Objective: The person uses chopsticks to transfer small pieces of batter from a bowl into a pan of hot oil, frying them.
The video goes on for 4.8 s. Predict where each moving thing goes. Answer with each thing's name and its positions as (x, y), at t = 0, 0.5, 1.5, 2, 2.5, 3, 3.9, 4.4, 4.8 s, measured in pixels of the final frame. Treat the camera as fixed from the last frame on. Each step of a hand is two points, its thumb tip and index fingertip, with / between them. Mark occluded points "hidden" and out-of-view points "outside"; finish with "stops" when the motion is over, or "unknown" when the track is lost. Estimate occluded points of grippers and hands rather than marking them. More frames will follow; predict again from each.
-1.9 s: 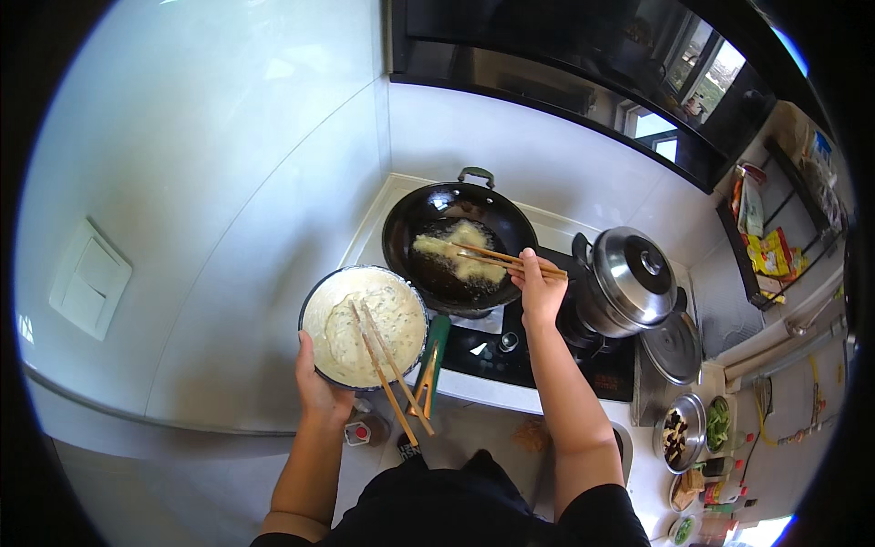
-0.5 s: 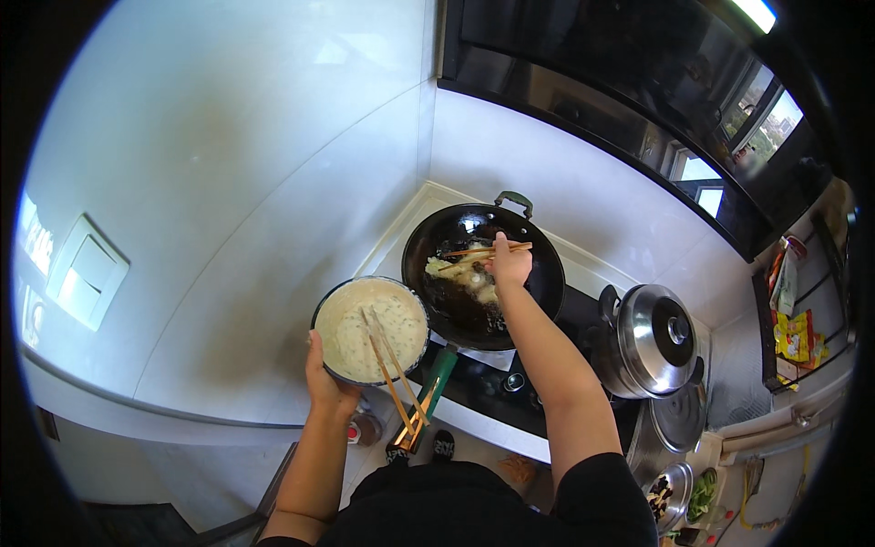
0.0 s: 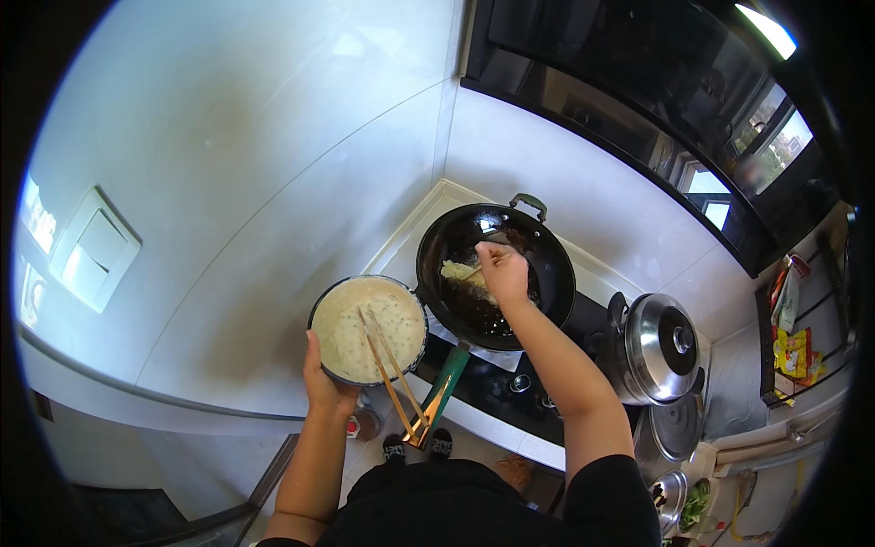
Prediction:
darker wooden chopstick pair: (479, 268) (495, 256) (513, 249) (545, 255) (558, 272) (551, 258) (520, 264) (517, 275) (515, 278)
long fritter: (459, 272) (461, 258) (457, 234) (496, 236) (510, 257) (495, 266) stops
small golden fritter: hidden hidden (464, 269) (464, 269) (464, 269) (464, 269) (464, 269) (458, 284) (452, 295)
right hand: (480, 244)/(483, 245) (494, 240)/(498, 244) (541, 242)/(530, 251) (572, 254)/(561, 259) (584, 266)/(571, 276) (561, 237)/(560, 249) (537, 245)/(532, 258) (530, 254)/(525, 266) (526, 258)/(524, 269)

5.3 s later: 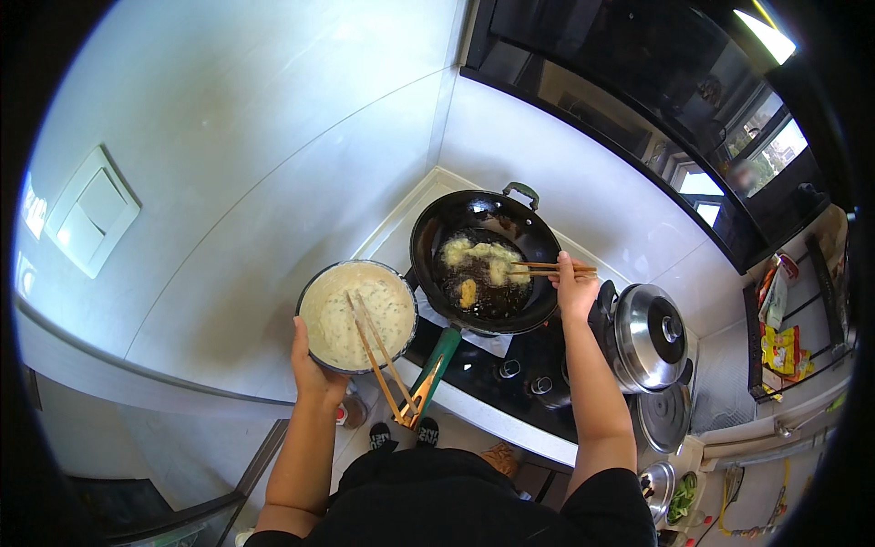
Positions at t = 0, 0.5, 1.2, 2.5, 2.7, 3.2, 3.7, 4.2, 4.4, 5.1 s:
darker wooden chopstick pair: (551, 269) (544, 275) (534, 291) (545, 267) (549, 269) (494, 244) (528, 236) (547, 240) (558, 256) (508, 254)
small pale fritter: (498, 272) (498, 272) (498, 272) (477, 279) stops
round pale fritter: (518, 275) (520, 277) (519, 277) (498, 281) stops
right hand: (563, 253)/(559, 262) (554, 257)/(546, 269) (542, 287)/(544, 286) (564, 248)/(557, 262) (561, 248)/(559, 261) (488, 237)/(493, 234) (545, 221)/(539, 231) (558, 223)/(555, 234) (572, 236)/(566, 249) (524, 233)/(518, 247)

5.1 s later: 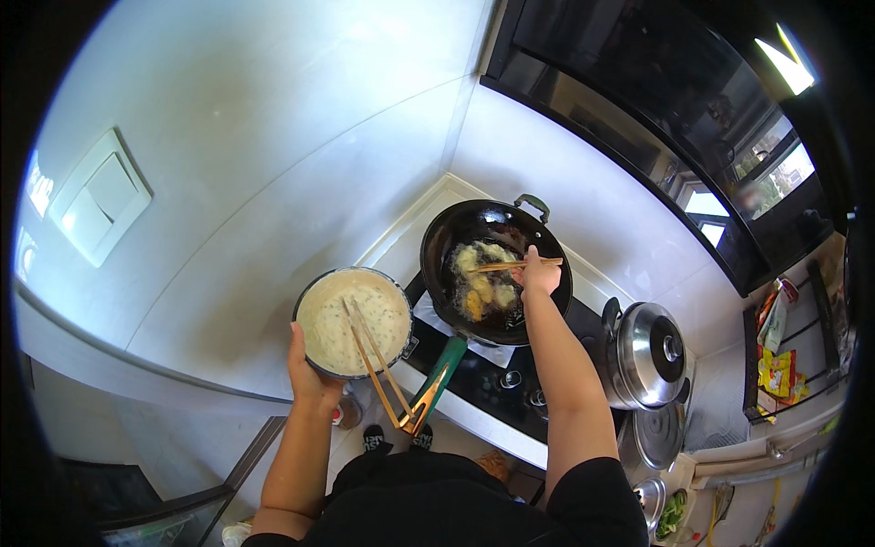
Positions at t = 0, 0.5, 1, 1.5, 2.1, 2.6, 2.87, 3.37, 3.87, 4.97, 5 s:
blue-rimmed bowl of batter: (353, 323) (351, 320) (354, 323) (402, 307) (569, 429) (616, 517) (620, 524) (614, 526) (609, 522) stops
darker wooden chopstick pair: (514, 265) (518, 265) (524, 265) (560, 361) (645, 520) outside outside outside stops
batter-coated wooden chopstick pair: (376, 361) (376, 359) (378, 359) (415, 352) (545, 467) (593, 542) outside outside outside stops
left hand: (291, 322)/(324, 310) (291, 320)/(327, 308) (292, 321)/(328, 309) (337, 288)/(377, 284) (545, 395)/(562, 397) (621, 493)/(619, 494) (629, 502)/(625, 502) (621, 505)/(617, 502) (611, 503)/(610, 499) (603, 502)/(604, 499) (603, 503)/(604, 499)
right hand: (531, 246)/(524, 259) (533, 247)/(527, 255) (538, 252)/(536, 257) (553, 350)/(558, 351) (608, 502)/(624, 504) outside outside stops

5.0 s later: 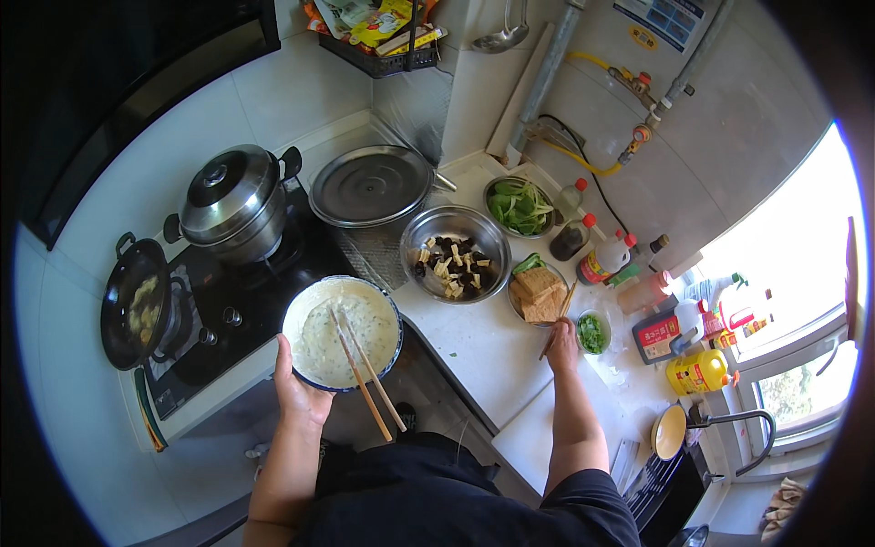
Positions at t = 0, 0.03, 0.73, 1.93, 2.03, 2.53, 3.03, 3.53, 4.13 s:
blue-rimmed bowl of batter: (342, 332) (341, 332) (270, 338) (120, 367) (118, 368) (115, 371) (117, 360) (116, 340) (118, 312)
darker wooden chopstick pair: (558, 320) (558, 319) (475, 372) hidden hidden hidden hidden hidden hidden
batter-coated wooden chopstick pair: (365, 372) (365, 372) (277, 371) (114, 349) (111, 339) (121, 323) (139, 327) (146, 309) (159, 259)
left hand: (274, 336)/(311, 319) (274, 337)/(310, 319) (213, 355)/(245, 332) (99, 390)/(114, 368) (99, 392)/(112, 369) (98, 394)/(111, 377) (102, 381)/(112, 370) (101, 362)/(113, 355) (100, 321)/(114, 322)
right hand: (554, 335)/(556, 326) (555, 334)/(557, 326) (304, 435)/(286, 403) (107, 337)/(115, 335) (102, 324)/(110, 324) (112, 296)/(121, 302) (131, 303)/(139, 314) (147, 284)/(149, 299) (158, 238)/(165, 249)

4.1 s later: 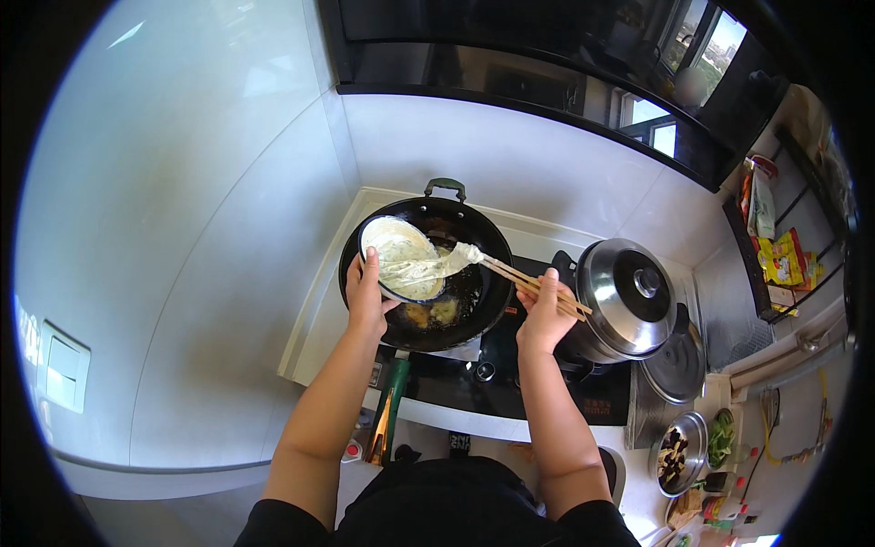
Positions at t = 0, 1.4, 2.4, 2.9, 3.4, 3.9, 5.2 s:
blue-rimmed bowl of batter: (402, 258) (410, 258) (409, 263) (396, 278) (369, 289) (351, 298) (344, 308)
batter-coated wooden chopstick pair: (530, 284) (482, 252) (506, 235) (504, 252) (458, 292) (424, 287) (445, 291)
left hand: (372, 248)/(374, 252) (387, 241)/(380, 249) (371, 252)/(380, 257) (340, 269)/(372, 267) (320, 286)/(340, 281) (293, 298)/(324, 292) (287, 307)/(322, 300)
right hand: (553, 270)/(544, 281) (467, 242)/(482, 248) (507, 213)/(510, 223) (498, 230)/(498, 235) (469, 265)/(462, 281) (433, 258)/(426, 275) (447, 266)/(446, 273)

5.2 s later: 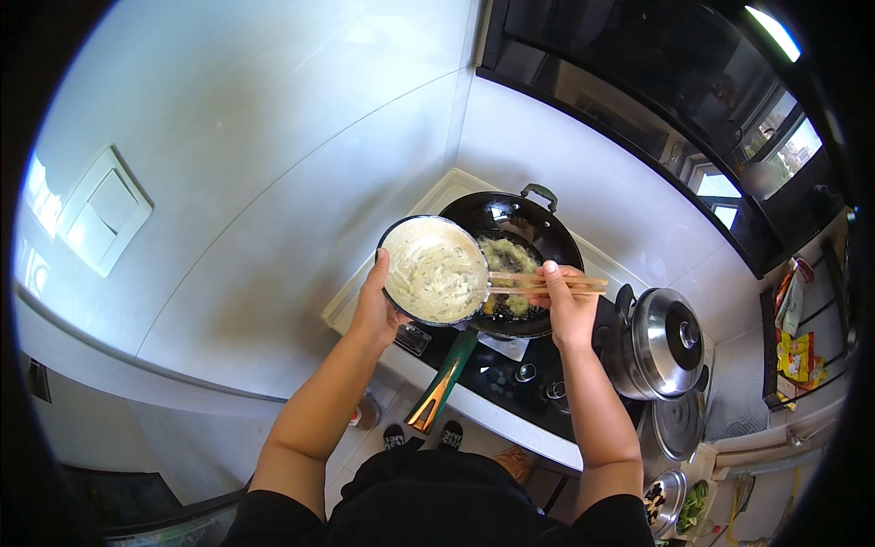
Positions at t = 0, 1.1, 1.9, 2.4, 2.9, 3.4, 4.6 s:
blue-rimmed bowl of batter: (433, 269) (427, 269) (419, 247) (436, 229) (431, 224) (439, 221) (439, 221)
batter-coated wooden chopstick pair: (540, 283) (503, 288) (528, 255) (511, 265) (532, 231) (516, 216) (526, 240)
left hand: (379, 250)/(409, 256) (379, 254)/(398, 252) (375, 230)/(392, 235) (421, 206)/(403, 208) (410, 197)/(402, 207) (422, 193)/(412, 201) (420, 191)/(409, 202)
right hand: (551, 261)/(543, 268) (532, 272)/(514, 282) (534, 239)/(527, 245) (509, 247)/(514, 254) (521, 210)/(524, 217) (505, 201)/(515, 211) (536, 218)/(532, 231)

